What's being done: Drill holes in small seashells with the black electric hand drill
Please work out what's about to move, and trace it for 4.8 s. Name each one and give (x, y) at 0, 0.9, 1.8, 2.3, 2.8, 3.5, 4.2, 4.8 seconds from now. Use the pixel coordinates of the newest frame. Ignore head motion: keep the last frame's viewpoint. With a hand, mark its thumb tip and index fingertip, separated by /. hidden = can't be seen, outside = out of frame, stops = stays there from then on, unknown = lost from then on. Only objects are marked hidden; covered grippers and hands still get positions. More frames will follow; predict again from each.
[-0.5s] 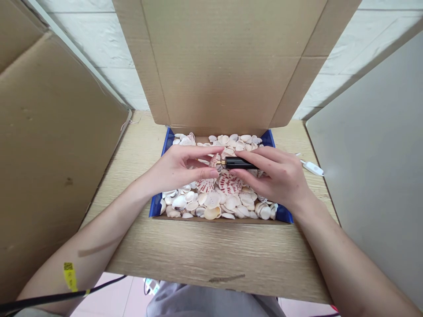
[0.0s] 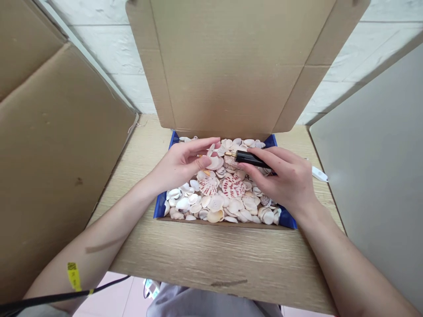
small white seashell: (211, 151) (211, 153) (212, 156) (216, 160) (213, 158) (212, 157) (210, 151) (210, 153)
left hand: (216, 160)/(221, 139) (215, 157)/(225, 145) (218, 160)/(227, 150) (219, 167)/(227, 152) (217, 166)/(227, 151) (216, 165)/(223, 150) (216, 159)/(221, 143) (214, 157)/(222, 142)

